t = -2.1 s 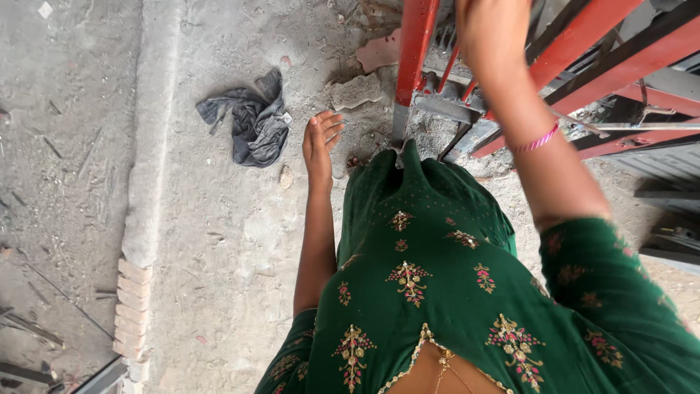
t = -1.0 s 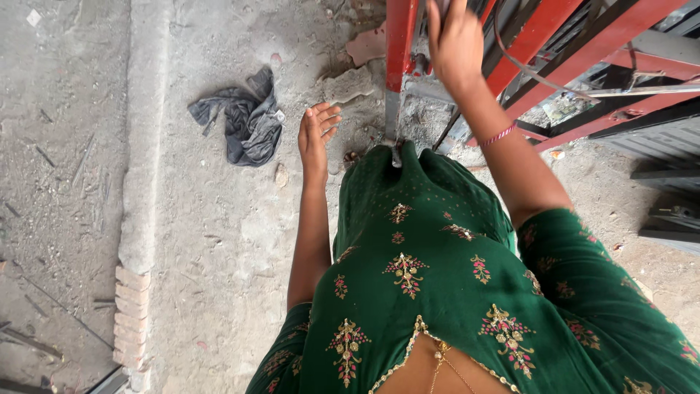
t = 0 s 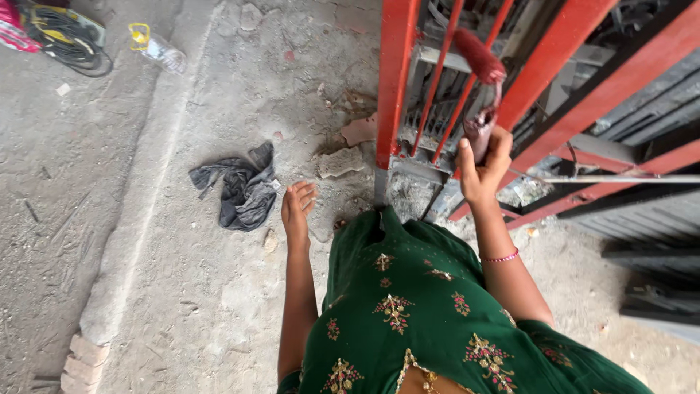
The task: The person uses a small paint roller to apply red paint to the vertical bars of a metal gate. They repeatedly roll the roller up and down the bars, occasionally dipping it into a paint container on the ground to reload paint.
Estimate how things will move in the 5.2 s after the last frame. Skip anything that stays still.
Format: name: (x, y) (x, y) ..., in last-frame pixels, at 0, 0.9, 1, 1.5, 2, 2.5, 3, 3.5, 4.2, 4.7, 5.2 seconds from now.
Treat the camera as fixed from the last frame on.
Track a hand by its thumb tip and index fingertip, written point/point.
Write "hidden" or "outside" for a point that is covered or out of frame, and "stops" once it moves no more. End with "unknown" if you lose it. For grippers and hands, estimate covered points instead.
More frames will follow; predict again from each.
small red paint roller: (485, 112) (454, 17) (449, 12) (422, 17) (419, 26) outside outside outside hidden hidden outside
left hand: (289, 186)/(305, 180) (297, 181)/(314, 176) (295, 185)/(311, 180) (289, 180)/(306, 178) (296, 171)/(314, 168) (297, 174)/(314, 171) (309, 170)/(327, 167) (304, 178)/(322, 176) (296, 185)/(313, 182) (297, 166)/(317, 162) (303, 159)/(324, 158)
right hand: (465, 137)/(483, 126) (448, 52)/(471, 26) (443, 43)/(466, 16) (425, 36)/outside (415, 46)/(439, 6) (436, 5)/outside outside outside outside outside outside

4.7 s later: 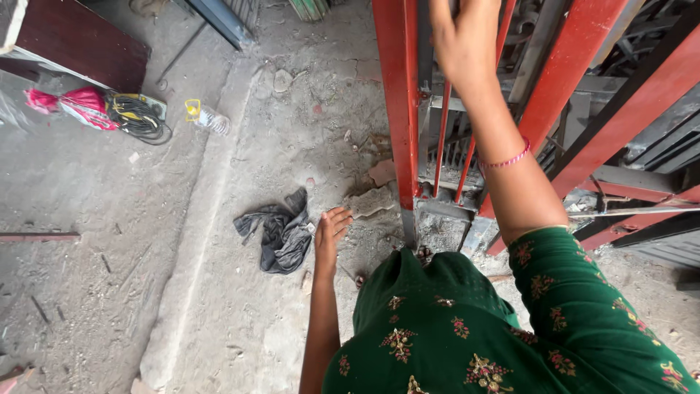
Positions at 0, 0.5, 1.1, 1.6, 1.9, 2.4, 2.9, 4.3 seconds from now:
left hand: (322, 216)/(342, 210) (328, 209)/(349, 205) (343, 197)/(363, 194) (340, 199)/(360, 196) (346, 196)/(366, 194) (322, 212)/(342, 208) (325, 207)/(344, 203) (326, 206)/(346, 202)
right hand: outside/(445, 1) (420, 1)/outside (412, 6)/outside outside outside outside outside outside

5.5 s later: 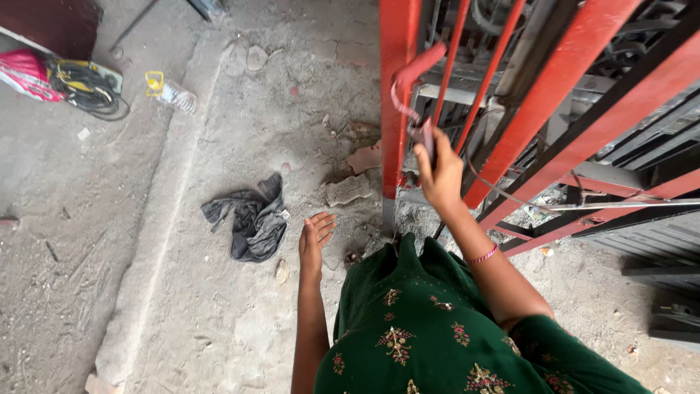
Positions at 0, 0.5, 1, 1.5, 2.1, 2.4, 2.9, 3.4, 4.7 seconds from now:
small red paint roller: (419, 123) (437, 27) (429, 80) (421, 97) (414, 113) (430, 46) (429, 96) (455, 93) (463, 87)
left hand: (306, 220)/(326, 213) (291, 212)/(312, 208) (292, 198)/(314, 197) (293, 192)/(314, 191) (301, 185)/(321, 185) (292, 193)/(313, 192) (281, 192)/(303, 190) (277, 200)/(300, 198) (276, 208)/(298, 206)
right hand: (418, 147)/(429, 128) (427, 42)/(435, 50) (420, 95)/(428, 98) outside (404, 131)/(425, 135) (417, 68)/(438, 82) (428, 124)/(429, 124) (470, 107)/(436, 128) (480, 99)/(440, 129)

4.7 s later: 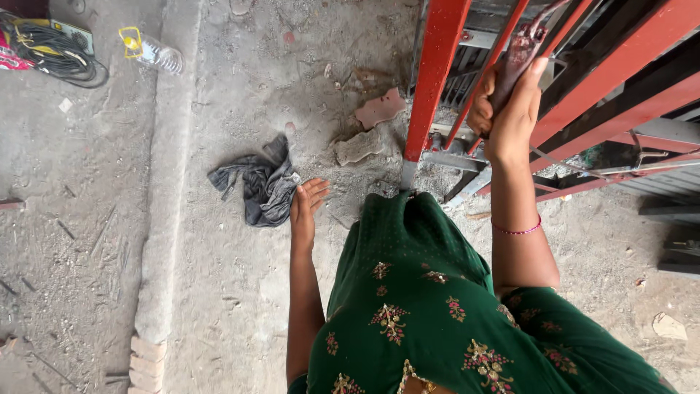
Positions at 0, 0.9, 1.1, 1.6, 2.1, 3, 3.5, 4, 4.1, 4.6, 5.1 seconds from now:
small red paint roller: (525, 46) (494, 78) (504, 88) (496, 87) (485, 17) (486, 39) (481, 103) (366, 161) (348, 165) (231, 229) (211, 263)
left hand: (299, 187)/(319, 180) (301, 183)/(322, 176) (301, 183)/(321, 177) (318, 135)/(343, 113) (349, 43)/(382, 5) (361, 28)/(375, 6) (359, 63)/(345, 34) (309, 255)/(297, 254) (320, 300)/(309, 297) (351, 363)/(344, 375) (363, 369)/(361, 373)
right hand: (547, 61)/(490, 97) (502, 99)/(458, 115) (507, 113)/(459, 118) (495, 115)/(450, 120) (482, 43)/(478, 57) (487, 30)/(473, 37) (490, 120)/(469, 146) (382, 163)/(380, 188) (364, 167)/(364, 189) (240, 224)/(258, 239) (197, 264)/(225, 261)

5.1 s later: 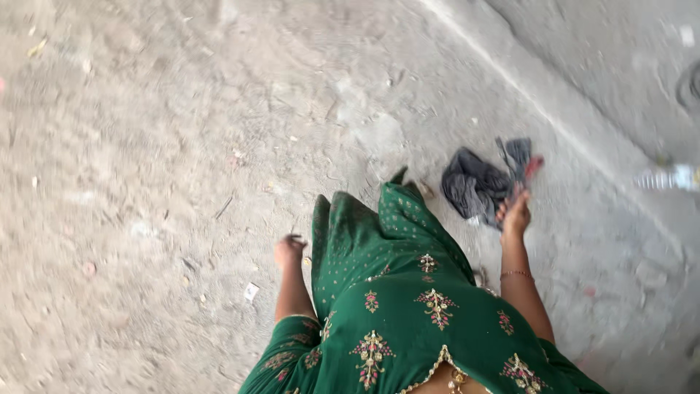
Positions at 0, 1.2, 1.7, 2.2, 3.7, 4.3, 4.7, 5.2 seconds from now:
small red paint roller: (520, 186) outside outside outside outside outside outside outside
left hand: (306, 235)/(302, 228) (244, 145)/(234, 160) (193, 1)/(192, 14) outside outside outside outside outside
right hand: (534, 181)/(506, 193) outside/(370, 4) outside outside outside outside outside outside

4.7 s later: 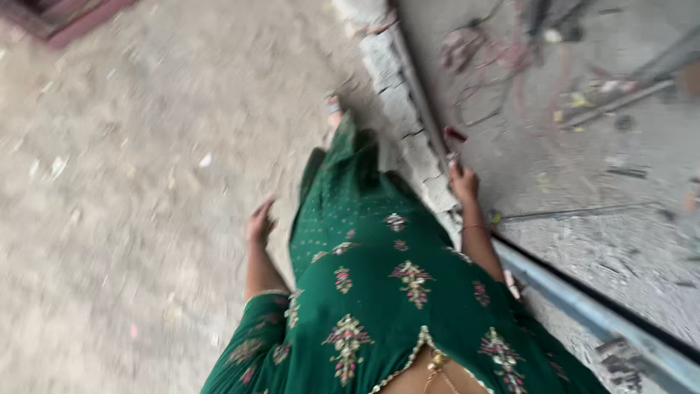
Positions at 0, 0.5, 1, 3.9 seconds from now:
small red paint roller: (453, 155) (473, 40) outside hidden
left hand: (276, 183)/(280, 183) (291, 57)/(275, 54) (302, 8)/outside (416, 15)/(428, 26)
right hand: (443, 144)/(445, 167) (457, 24)/(463, 53) outside unknown

